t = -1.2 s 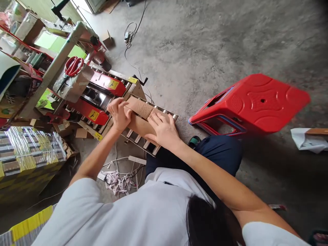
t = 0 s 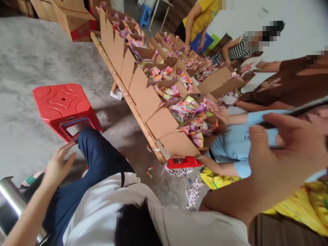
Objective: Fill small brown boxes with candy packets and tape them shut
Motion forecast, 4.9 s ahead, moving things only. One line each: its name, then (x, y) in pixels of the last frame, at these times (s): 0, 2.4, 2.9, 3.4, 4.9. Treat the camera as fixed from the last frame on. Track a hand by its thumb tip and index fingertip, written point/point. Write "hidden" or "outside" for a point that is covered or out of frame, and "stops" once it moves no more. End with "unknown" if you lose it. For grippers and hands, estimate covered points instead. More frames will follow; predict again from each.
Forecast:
small brown cardboard box of candy: (189, 135) (56, 198) (78, 191) outside outside

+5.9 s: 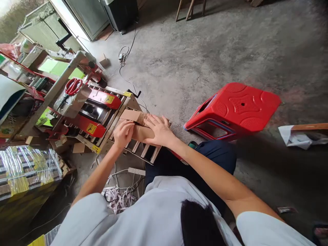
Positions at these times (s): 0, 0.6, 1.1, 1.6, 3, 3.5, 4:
small brown cardboard box of candy: hidden hidden hidden hidden (173, 155) (133, 125) (140, 123)
left hand: (134, 128)/(136, 124) (150, 146)/(147, 124) unknown
right hand: (143, 141)/(143, 121) (170, 123)/(170, 118) (197, 154)/(194, 152) unknown

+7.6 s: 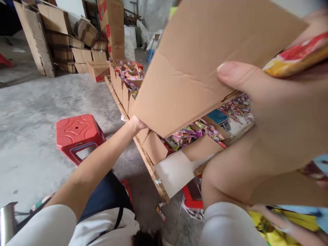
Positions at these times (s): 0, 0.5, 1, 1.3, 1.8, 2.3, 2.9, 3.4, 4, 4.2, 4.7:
small brown cardboard box of candy: (210, 65) outside hidden outside outside outside outside outside outside hidden hidden
yellow and red candy packet: (297, 56) outside outside outside hidden hidden hidden hidden hidden hidden hidden
right hand: (222, 67)/(233, 56) outside outside outside outside outside outside outside outside (46, 190)/(44, 184) (186, 184)/(188, 171)

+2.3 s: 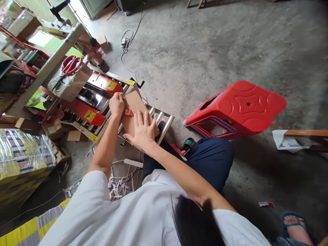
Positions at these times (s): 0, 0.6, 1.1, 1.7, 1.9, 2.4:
small brown cardboard box of candy: (136, 116) (133, 119) (134, 118) (126, 116) (116, 107) hidden
left hand: (121, 94)/(123, 96) (122, 105)/(119, 99) (125, 102)/(120, 94) (143, 129)/(136, 110) (131, 109)/(124, 99) unknown
right hand: (128, 131)/(138, 112) (137, 124)/(136, 115) (138, 130)/(140, 116) (169, 121)/(166, 112) (221, 143)/(220, 134) unknown

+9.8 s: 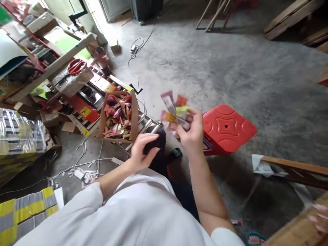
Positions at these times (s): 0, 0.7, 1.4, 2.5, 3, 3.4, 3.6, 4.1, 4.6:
small brown cardboard box of candy: (118, 116) (114, 118) (120, 120) hidden hidden (117, 114) (118, 118) (125, 122) (122, 122)
bunch of colorful candy packets: (175, 111) (114, 114) hidden hidden hidden hidden hidden hidden hidden
left hand: (156, 149)/(154, 137) (109, 132)/(110, 120) (117, 93)/(121, 92) unknown
right hand: (168, 126)/(180, 112) (113, 122)/(120, 107) (115, 108)/(114, 110) unknown

